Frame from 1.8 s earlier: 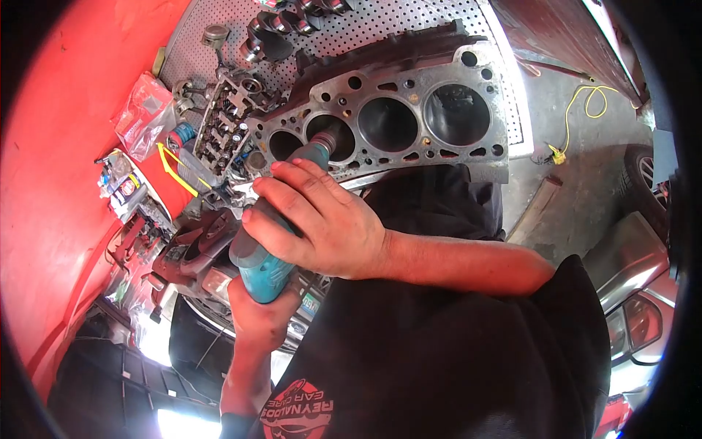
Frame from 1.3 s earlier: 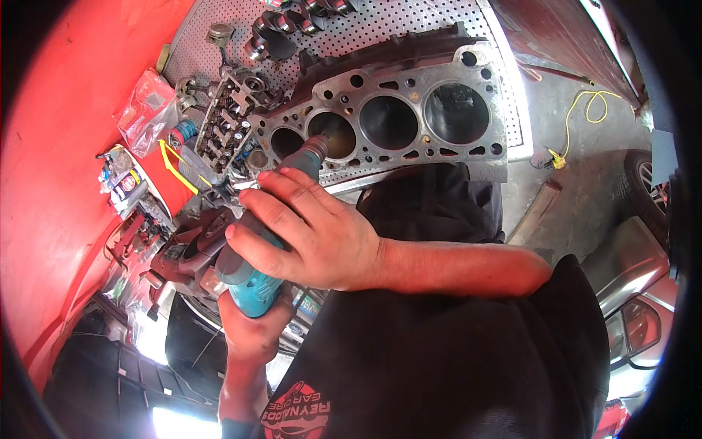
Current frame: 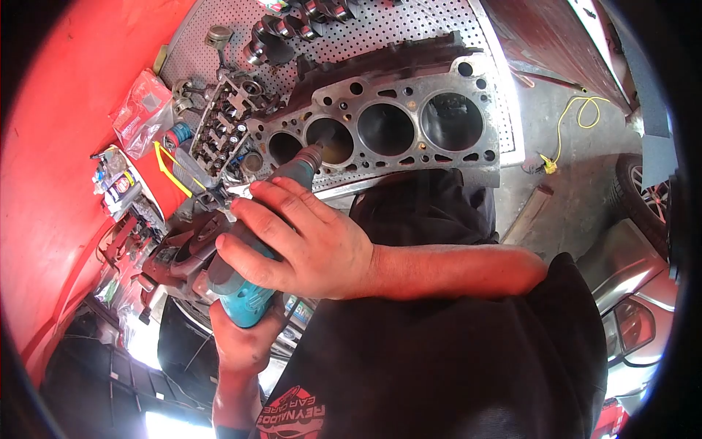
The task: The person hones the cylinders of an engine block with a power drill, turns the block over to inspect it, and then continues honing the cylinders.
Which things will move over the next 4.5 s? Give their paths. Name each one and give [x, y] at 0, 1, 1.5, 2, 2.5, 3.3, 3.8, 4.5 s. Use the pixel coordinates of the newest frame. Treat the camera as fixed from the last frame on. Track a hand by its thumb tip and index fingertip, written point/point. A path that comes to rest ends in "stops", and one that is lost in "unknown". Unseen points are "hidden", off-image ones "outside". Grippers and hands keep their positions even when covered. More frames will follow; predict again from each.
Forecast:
teal power drill with honing attachment: [258, 247] [266, 271] [270, 282] [316, 248] [335, 226] [349, 223] [368, 234] [334, 262]
four-cylinder engine block: [375, 119] [375, 119] [375, 119] [375, 119] [369, 122] [372, 132] [383, 135] [367, 141]
left hand: [278, 303]/[272, 282] [297, 337]/[259, 289] [259, 287]/[259, 274] [298, 245]/[311, 231] [305, 238]/[320, 215] [333, 241]/[332, 218] [358, 253]/[353, 233] [321, 281]/[317, 262]
right hand: [258, 260]/[224, 242] [261, 321]/[230, 327] [269, 315]/[256, 321] [312, 281]/[301, 283] [341, 129]/[316, 89] [322, 124]/[325, 102] [320, 126]/[300, 113] [295, 126]/[275, 100]

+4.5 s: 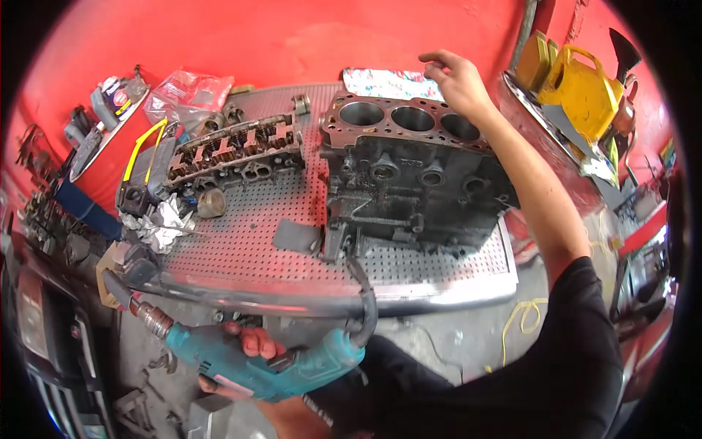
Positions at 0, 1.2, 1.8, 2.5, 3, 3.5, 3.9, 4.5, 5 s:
teal power drill with honing attachment: [244, 364] [61, 190] [259, 245] [267, 265] stops
four-cylinder engine block: [415, 173] [424, 174] [424, 166] [431, 162] [431, 162] [431, 162] [430, 160] [427, 158] [384, 197]
left hand: [197, 381]/[227, 324] [29, 204]/[130, 176] [239, 229]/[267, 233] [253, 259]/[258, 264] [360, 88]/[401, 112] [365, 97]/[396, 122] [366, 102]/[397, 123] [388, 92]/[416, 119] [352, 95]/[336, 110]
right hand: [432, 67]/[424, 60] [415, 118]/[421, 99] [421, 94]/[425, 89] [500, 395]/[505, 387] outside [519, 339]/[519, 344] [508, 126]/[518, 155] [505, 132]/[513, 161] [502, 113]/[510, 104]

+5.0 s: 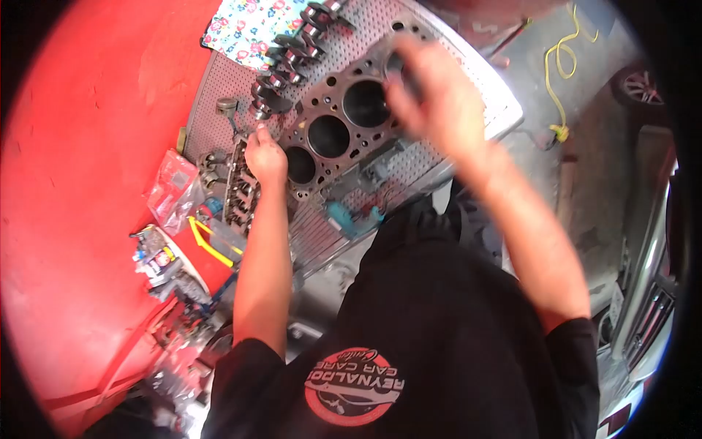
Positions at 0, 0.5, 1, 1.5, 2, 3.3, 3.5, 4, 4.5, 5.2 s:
four-cylinder engine block: [360, 126] [382, 110] [379, 114] [380, 110] [379, 112] [370, 113] stops
left hand: [260, 125]/[265, 134] [259, 122]/[266, 131] [264, 122]/[270, 130] [264, 122]/[269, 130] [267, 120]/[258, 126] [452, 280]/[429, 286] [515, 312]/[502, 321] [557, 245]/[547, 253] [575, 259]/[569, 263] [505, 275]/[495, 275]
right hand: [394, 83]/[394, 49] [279, 164]/[325, 129] [271, 159]/[313, 129] [269, 160]/[305, 135] [283, 175]/[299, 168] [327, 121]/[307, 99] [317, 124]/[294, 103] [330, 93]/[314, 129] [307, 187]/[309, 186] [346, 196]/[350, 167]

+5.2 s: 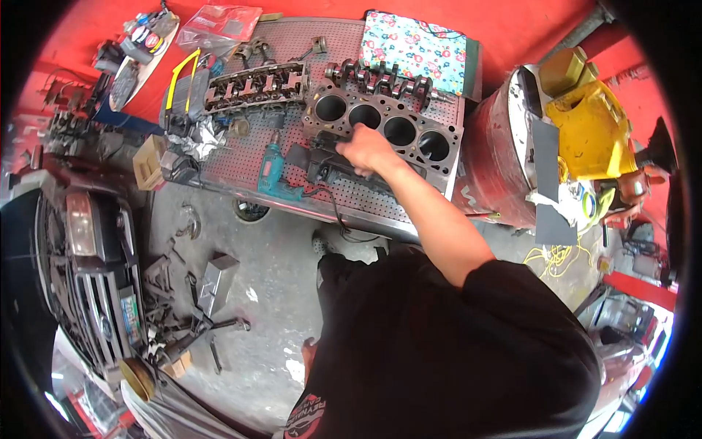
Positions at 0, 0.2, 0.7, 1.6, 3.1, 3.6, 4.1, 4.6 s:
teal power drill with honing attachment: [273, 176] [273, 176] [273, 176] [274, 173] [205, 121] [264, 98] [305, 79] [317, 74]
left hand: [319, 339]/[311, 333] [284, 313]/[281, 309] [253, 275]/[250, 270] [284, 185]/[288, 194] [188, 156]/[216, 149] [241, 136]/[263, 121] [278, 109]/[290, 104] [294, 102]/[300, 95]
right hand: [339, 147]/[352, 143] [351, 175]/[367, 154] [376, 117]/[387, 97] [369, 283]/[380, 283] [208, 115]/[198, 99] [271, 94]/[269, 66] [316, 83]/[335, 55] [331, 82]/[359, 56]

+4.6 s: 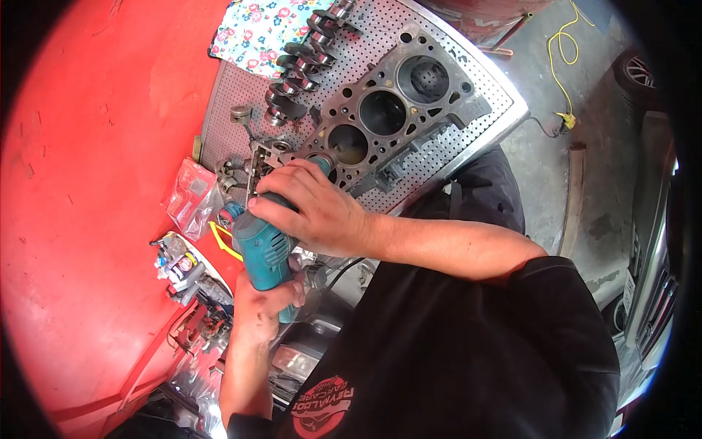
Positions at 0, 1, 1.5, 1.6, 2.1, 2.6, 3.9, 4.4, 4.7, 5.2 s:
teal power drill with honing attachment: [270, 230] [278, 219] [280, 215] [280, 215] [279, 219] [282, 213] [296, 190] [296, 175] [284, 175] [292, 160]
left hand: [298, 288]/[291, 264] [296, 288]/[293, 262] [299, 284]/[298, 259] [299, 283]/[299, 261] [298, 290]/[296, 265] [302, 280]/[301, 262] [312, 258]/[312, 251] [321, 247]/[318, 240] [320, 236]/[320, 229] [325, 225]/[325, 216]
right hand: [284, 222]/[252, 205] [283, 219]/[257, 197] [287, 215]/[262, 194] [287, 215]/[263, 193] [279, 224]/[261, 204] [287, 218]/[266, 195] [303, 208]/[279, 173] [419, 135]/[415, 106] [412, 60]/[438, 34] [416, 60]/[441, 37]

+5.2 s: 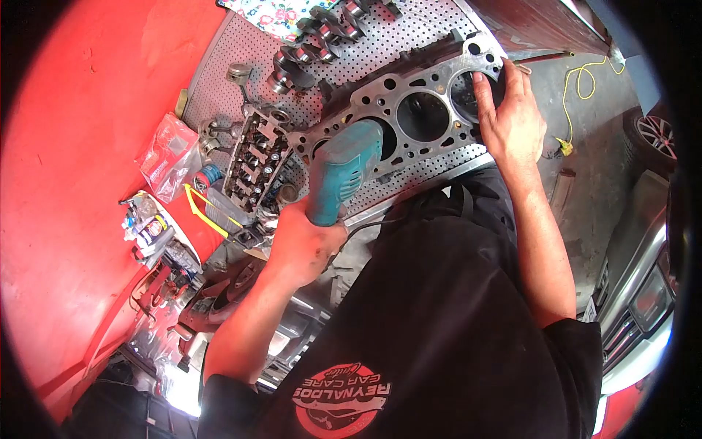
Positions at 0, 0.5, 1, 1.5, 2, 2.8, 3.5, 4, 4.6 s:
teal power drill with honing attachment: [342, 168] [354, 160] [355, 159] [355, 160] [345, 169] [307, 210] [350, 163] stops
left hand: [340, 228]/[338, 216] [352, 223]/[349, 208] [352, 219]/[350, 208] [353, 219]/[351, 210] [346, 231]/[343, 220] [316, 283]/[315, 267] [347, 222]/[348, 217] [353, 221]/[348, 205] [353, 219]/[350, 209]
right hand: [477, 75]/[505, 59] [477, 76]/[506, 61] [476, 75]/[505, 61] [476, 76]/[504, 60] [477, 75]/[505, 60] [476, 75]/[504, 60] [558, 94]/[543, 76] [515, 157]/[515, 158] [556, 129]/[560, 118]

